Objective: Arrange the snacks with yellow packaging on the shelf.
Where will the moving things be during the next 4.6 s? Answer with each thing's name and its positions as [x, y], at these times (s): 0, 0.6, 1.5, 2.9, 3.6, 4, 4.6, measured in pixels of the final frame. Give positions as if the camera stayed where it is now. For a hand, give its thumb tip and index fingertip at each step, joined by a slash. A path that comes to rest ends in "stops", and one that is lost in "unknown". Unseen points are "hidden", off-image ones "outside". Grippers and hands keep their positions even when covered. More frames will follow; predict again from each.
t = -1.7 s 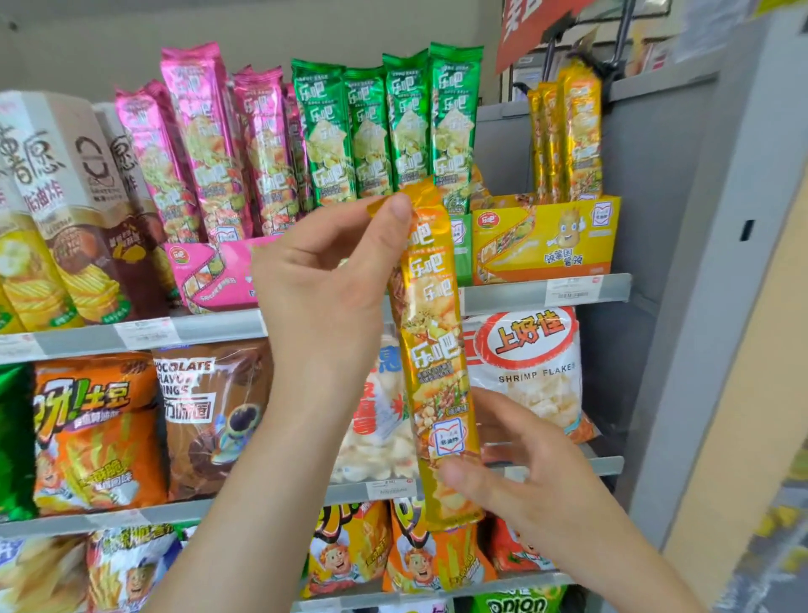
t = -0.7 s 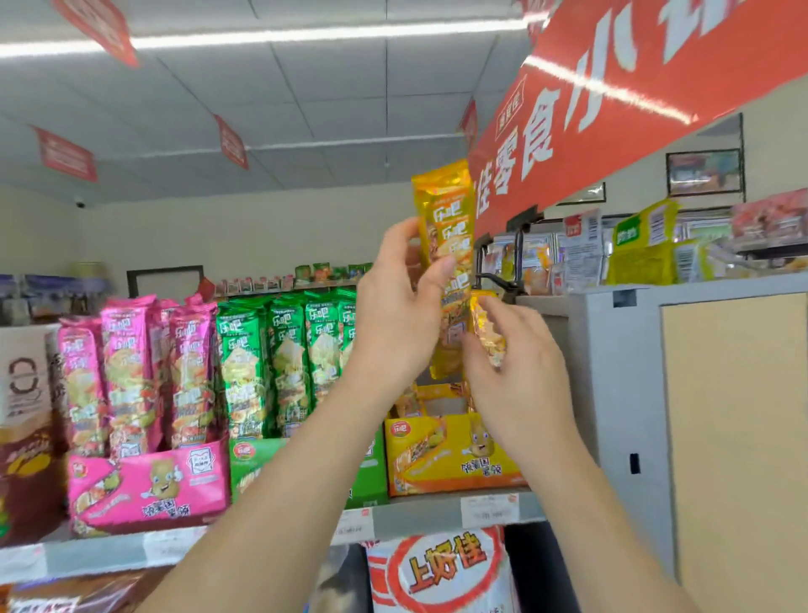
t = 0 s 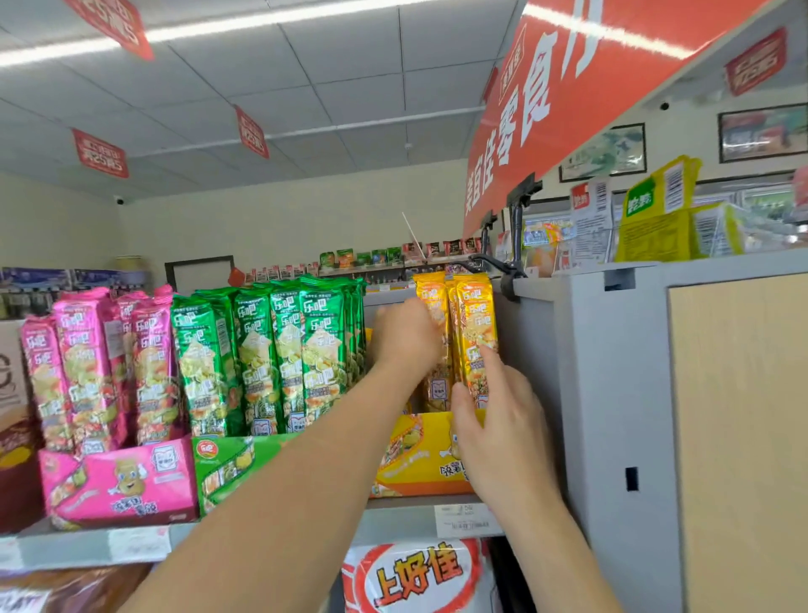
yellow snack packet: [433, 339] [429, 353] [422, 374] stops
yellow snack packet: hidden hidden [309, 511] outside outside outside [321, 560]
left hand: [427, 322]/[423, 334] [432, 327]/[431, 296] [279, 398]/[214, 313] outside outside/[167, 608] outside/[207, 573] [275, 544]/[295, 459]
right hand: [459, 381]/[479, 336] [451, 399]/[476, 355] outside/[339, 539] outside outside outside outside

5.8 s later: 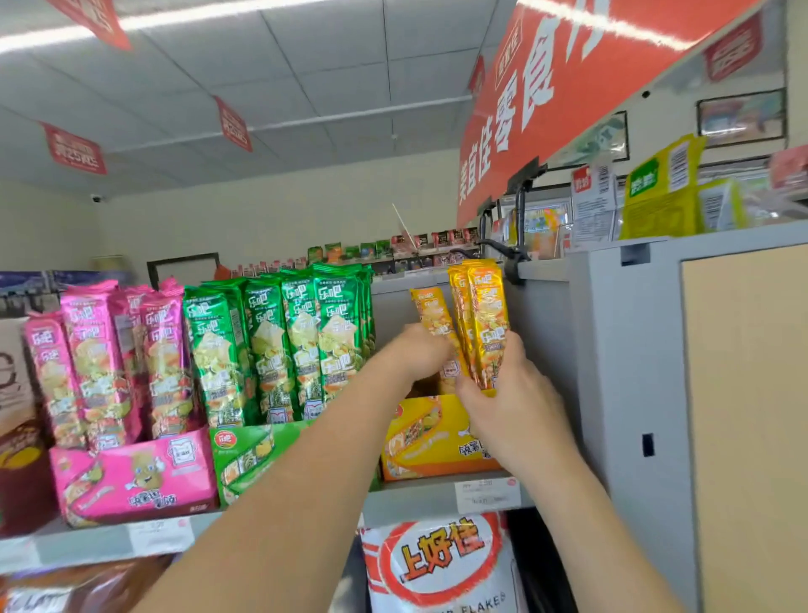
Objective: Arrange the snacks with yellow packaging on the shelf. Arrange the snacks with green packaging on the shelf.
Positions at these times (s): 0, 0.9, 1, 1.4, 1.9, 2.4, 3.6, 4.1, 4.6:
green snack packet: [341, 351] [341, 351] [341, 351] [341, 351] [340, 346] [354, 232] outside outside [175, 610]
left hand: [451, 348]/[426, 341] [468, 360]/[441, 346] [458, 354]/[432, 348] [326, 390]/[333, 370] [312, 439]/[311, 394] [288, 449]/[276, 371] outside outside outside
right hand: [458, 365]/[492, 338] [470, 373]/[500, 333] [471, 384]/[498, 341] [423, 381]/[409, 343] [305, 368]/[359, 353] [321, 267]/[352, 222] [313, 612]/[326, 519] outside/[292, 571] outside

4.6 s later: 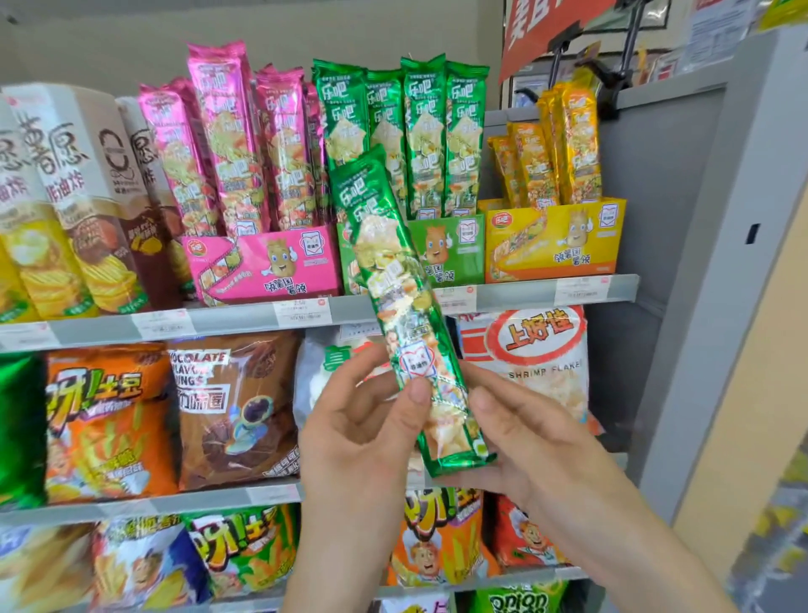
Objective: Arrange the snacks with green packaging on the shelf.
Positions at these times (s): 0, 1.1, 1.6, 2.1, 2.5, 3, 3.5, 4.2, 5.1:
green snack packet: [409, 313] [373, 359] [346, 374] [396, 348] [377, 349] [481, 299] [638, 169] [611, 152] [521, 144]
left hand: [430, 394]/[401, 343] [343, 311]/[369, 305] unknown
right hand: [468, 392]/[434, 352] [419, 460]/[439, 389] [431, 482]/[415, 430] [442, 475]/[465, 398] [418, 525]/[437, 408] unknown

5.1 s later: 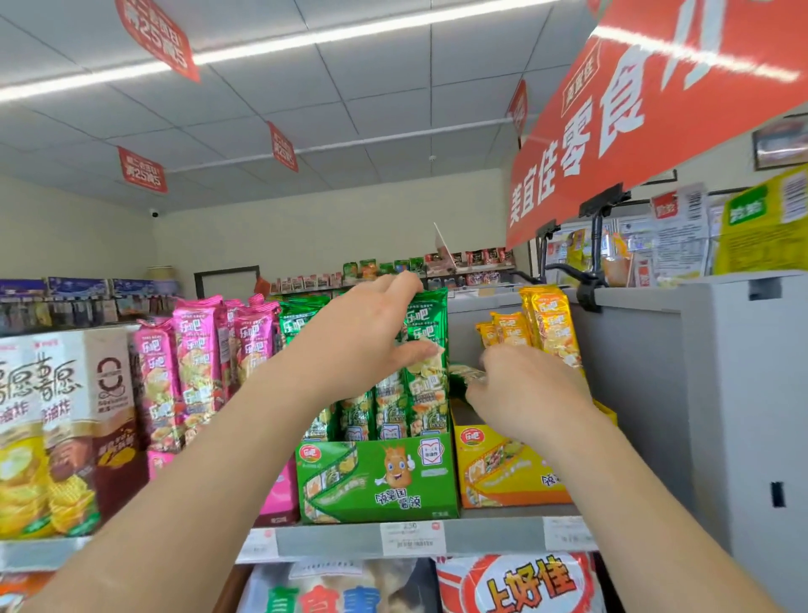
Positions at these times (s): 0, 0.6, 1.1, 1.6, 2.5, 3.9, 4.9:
green snack packet: [465, 378] [482, 389] [496, 398] [496, 398] [505, 410] [542, 554] outside
green snack packet: [427, 367] [425, 355] [454, 268] [450, 334] [429, 457] [382, 559] [397, 528]
left hand: [443, 343]/[422, 283] [371, 320]/[422, 257] [362, 316]/[393, 304] [487, 368]/[446, 290] [447, 475]/[412, 416] [305, 423]/[353, 392] [473, 563]/[404, 517]
right hand: [476, 376]/[491, 383] [391, 352]/[416, 321] [461, 226]/[471, 215] [478, 242]/[455, 259] [483, 501]/[488, 426] outside/[470, 606] outside/[468, 606]

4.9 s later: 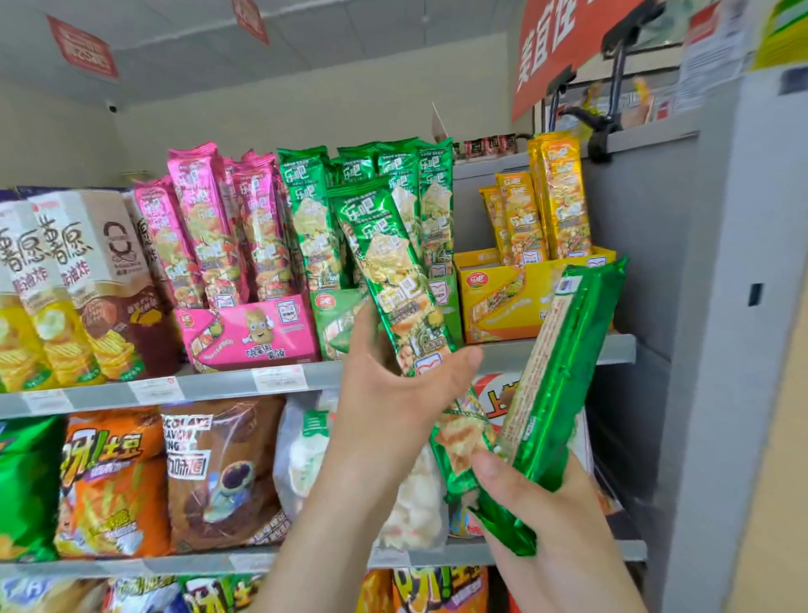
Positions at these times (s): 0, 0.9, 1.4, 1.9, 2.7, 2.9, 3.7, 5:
green snack packet: [553, 398] [570, 297] [542, 134] [526, 120] [559, 149] [546, 152] [493, 164] hidden
green snack packet: [414, 335] [477, 247] [444, 104] [505, 108] [561, 135] [553, 122] [533, 124] [443, 161]
green snack packet: [436, 215] hidden hidden hidden [431, 230] [429, 230] [425, 201] [374, 333]
left hand: [481, 357]/[421, 316] [517, 255]/[455, 199] [466, 143]/[455, 121] [532, 168]/[508, 128] [446, 202]/[450, 133] [442, 200]/[431, 131] [442, 155]/[428, 87] [431, 247]/[413, 181]
right hand: [469, 514]/[474, 401] [529, 357]/[555, 291] [523, 198]/[551, 125] [518, 152]/[512, 135] [531, 134]/[528, 145] [524, 123]/[523, 133] [506, 126]/[495, 139] [423, 175]/[431, 163]

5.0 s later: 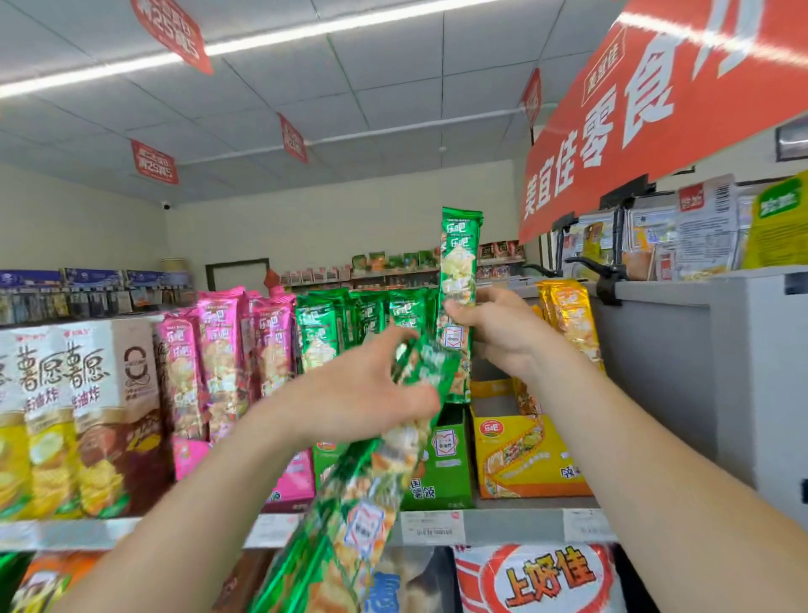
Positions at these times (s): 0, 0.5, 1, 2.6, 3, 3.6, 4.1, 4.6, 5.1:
green snack packet: [457, 307] [445, 316] [447, 350] stops
green snack packet: [379, 487] [386, 507] [391, 505] [597, 425] [548, 480] [457, 581] [427, 594] [430, 573] [415, 536]
green snack packet: [316, 525] [325, 548] [333, 548] [514, 402] [510, 409] [502, 423] stops
left hand: [444, 403]/[428, 326] [432, 427]/[409, 344] [434, 428]/[405, 345] [554, 381]/[502, 390] [462, 386]/[523, 389] [367, 394]/[398, 377] [362, 398]/[373, 404] [357, 433]/[385, 410] [385, 475]/[420, 447]
right hand: [438, 311]/[445, 299] [423, 317]/[446, 315] [441, 392]/[454, 377] [602, 421]/[557, 428] unknown

